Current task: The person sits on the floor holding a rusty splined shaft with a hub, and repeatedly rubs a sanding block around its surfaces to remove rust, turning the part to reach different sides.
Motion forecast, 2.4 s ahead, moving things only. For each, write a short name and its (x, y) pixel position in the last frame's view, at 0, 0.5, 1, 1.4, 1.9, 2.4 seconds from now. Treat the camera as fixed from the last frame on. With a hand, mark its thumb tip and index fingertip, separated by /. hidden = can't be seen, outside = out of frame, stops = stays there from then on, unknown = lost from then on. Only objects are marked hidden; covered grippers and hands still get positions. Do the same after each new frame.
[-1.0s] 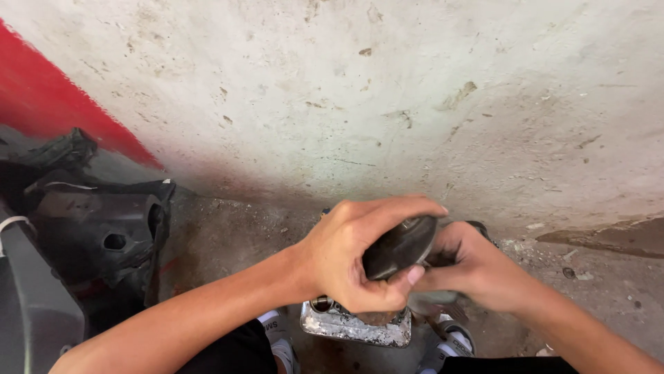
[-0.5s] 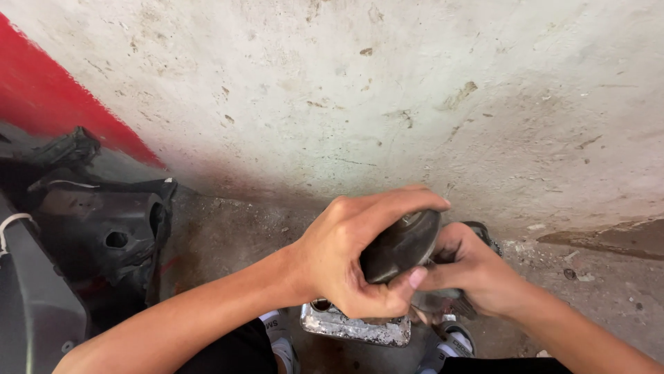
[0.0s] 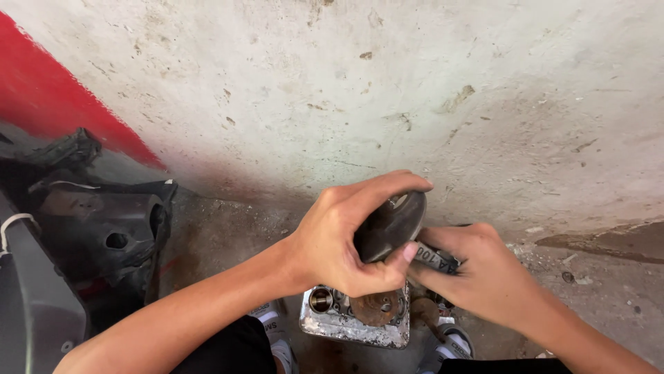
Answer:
splined metal shaft with round hub: (393, 226) (356, 201) (381, 250) (386, 200) (371, 184) (371, 184)
folded piece of sandpaper: (436, 260) (434, 260) (447, 217) (453, 192) (442, 190) (428, 198)
left hand: (406, 249)/(419, 191) (362, 212)/(379, 157) (386, 270)/(409, 201) (389, 196)/(405, 154) (337, 153)/(379, 167) (337, 156)/(374, 171)
right hand: (412, 267)/(411, 248) (414, 264)/(411, 251) (441, 225)/(426, 204) (471, 194)/(462, 177) (466, 179)/(442, 172) (453, 190)/(427, 181)

